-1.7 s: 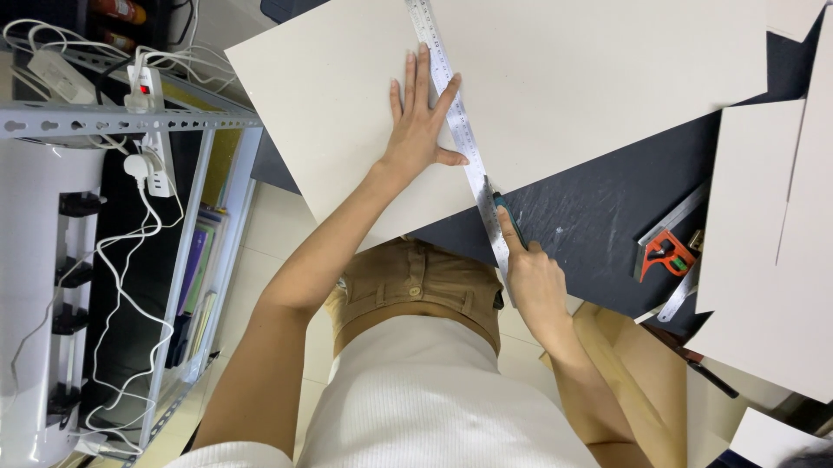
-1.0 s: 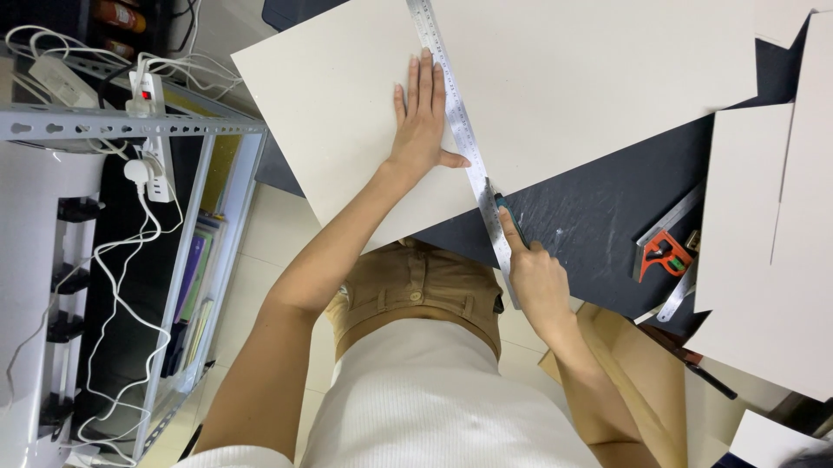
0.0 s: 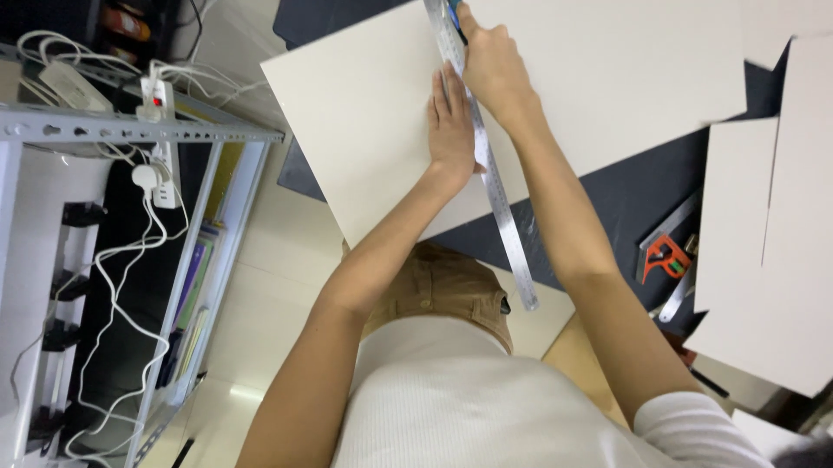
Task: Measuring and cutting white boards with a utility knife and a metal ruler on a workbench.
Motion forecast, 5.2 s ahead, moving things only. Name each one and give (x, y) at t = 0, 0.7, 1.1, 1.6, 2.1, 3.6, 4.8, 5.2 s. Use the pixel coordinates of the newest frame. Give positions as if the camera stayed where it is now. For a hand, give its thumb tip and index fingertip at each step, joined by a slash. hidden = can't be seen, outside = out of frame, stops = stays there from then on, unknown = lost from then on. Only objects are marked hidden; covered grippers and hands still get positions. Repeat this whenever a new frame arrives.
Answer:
blue and black utility knife: (456, 13) (499, 68) (447, 12) (522, 236) (451, 7) (498, 45) (549, 202) (520, 218)
long metal ruler: (480, 146) (480, 146) (480, 146) (480, 146) (480, 146) (480, 146) (473, 124) (457, 108)
left hand: (479, 172)/(459, 76) (476, 174)/(454, 78) (474, 174)/(455, 80) (474, 174)/(454, 78) (478, 175)/(458, 80) (478, 176)/(454, 81) (435, 188)/(394, 130) (353, 228)/(336, 222)
right hand: (470, 52)/(462, 7) (520, 113)/(509, 66) (461, 49)/(454, 1) (558, 274)/(531, 232) (456, 58)/(456, 7) (518, 94)/(501, 41) (519, 243)/(555, 235) (502, 260)/(524, 246)

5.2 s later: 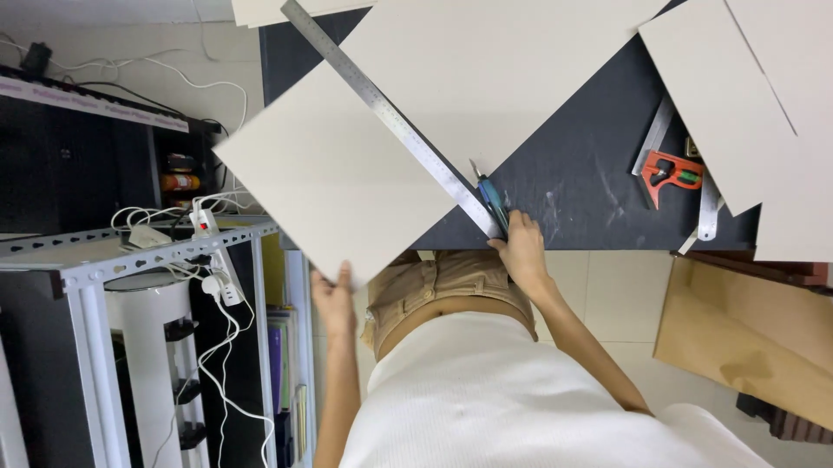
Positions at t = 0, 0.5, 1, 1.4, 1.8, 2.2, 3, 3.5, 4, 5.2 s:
blue and black utility knife: (492, 198) (562, 199) (554, 214) (633, 219) (656, 226) (627, 231) (514, 196) (466, 194) (478, 204) (471, 195)
long metal ruler: (401, 130) (454, 169) (444, 162) (510, 106) (568, 101) (547, 105) (400, 142) (409, 171) (410, 170) (418, 151)
large white board: (501, 58) (501, 58) (501, 58) (501, 58) (492, 45) (492, 28) (446, 100) (464, 88) stops
wide white board offcut: (336, 172) (227, 104) (821, 52) stops
left hand: (343, 262)/(330, 263) (240, 228)/(205, 239) (660, 113)/(655, 64) (408, 112)/(377, 105) (435, 65)/(412, 71) (451, 61)/(389, 13) (396, 148)/(355, 106) (423, 182)/(367, 120) (424, 182)/(360, 120) (436, 176)/(373, 111)
right hand: (492, 242)/(509, 221) (528, 234)/(538, 232) (523, 246)/(539, 240) (572, 236)/(591, 236) (595, 236)/(616, 238) (574, 246)/(593, 247) (479, 233)/(492, 219) (484, 223)/(475, 197) (500, 228)/(486, 202) (518, 230)/(480, 199)

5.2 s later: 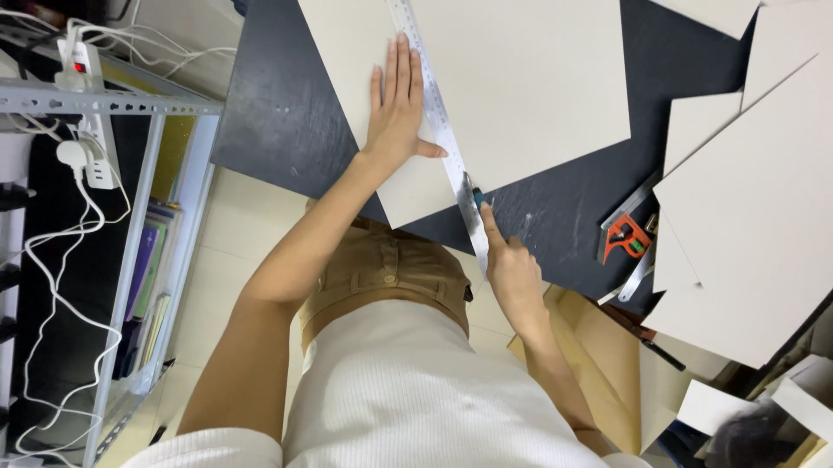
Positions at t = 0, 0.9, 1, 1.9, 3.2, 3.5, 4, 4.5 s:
blue and black utility knife: (479, 199) (478, 196) (479, 197) outside (424, 47) (479, 231) outside (475, 193)
left hand: (446, 159)/(413, 53) (446, 161)/(415, 53) (446, 161)/(416, 52) (441, 159)/(422, 54) (432, 146)/(416, 54) (439, 160)/(415, 52) stops
right hand: (510, 254)/(488, 208) (514, 251)/(488, 205) (514, 251)/(488, 205) (427, 33)/outside (443, 93)/(425, 40) (515, 273)/(488, 226) (417, 37)/outside (505, 245)/(476, 186)

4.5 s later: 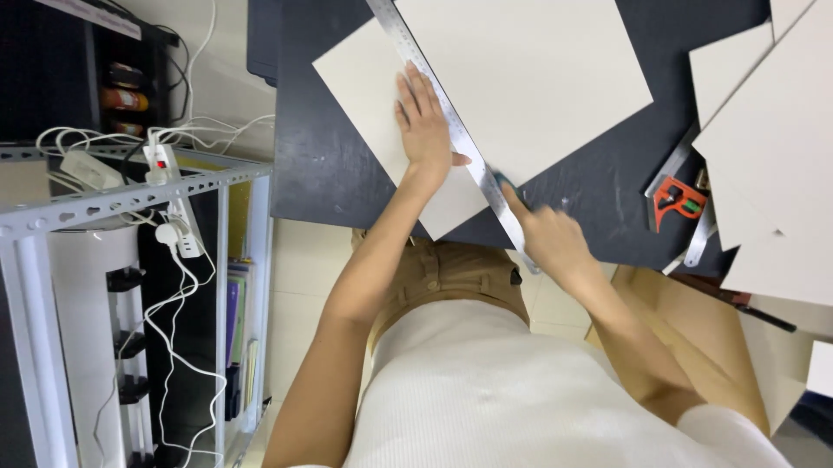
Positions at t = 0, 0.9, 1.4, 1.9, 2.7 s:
blue and black utility knife: (506, 189) (514, 196) (551, 220) (561, 240) (559, 214)
long metal ruler: (450, 127) (423, 81) (453, 94) (455, 100) (450, 109)
large white board: (523, 70) (523, 70) (523, 70) (523, 70) (550, 74)
narrow white board strip: (394, 130) (401, 139) (652, 47) (809, 151) outside
left hand: (470, 164)/(423, 75) (384, 149)/(380, 146) (605, 45)/(601, 38) (787, 134)/(775, 122) (506, 5)/outside
right hand: (547, 230)/(505, 182) (506, 239)/(524, 223) (535, 251)/(546, 240) stops

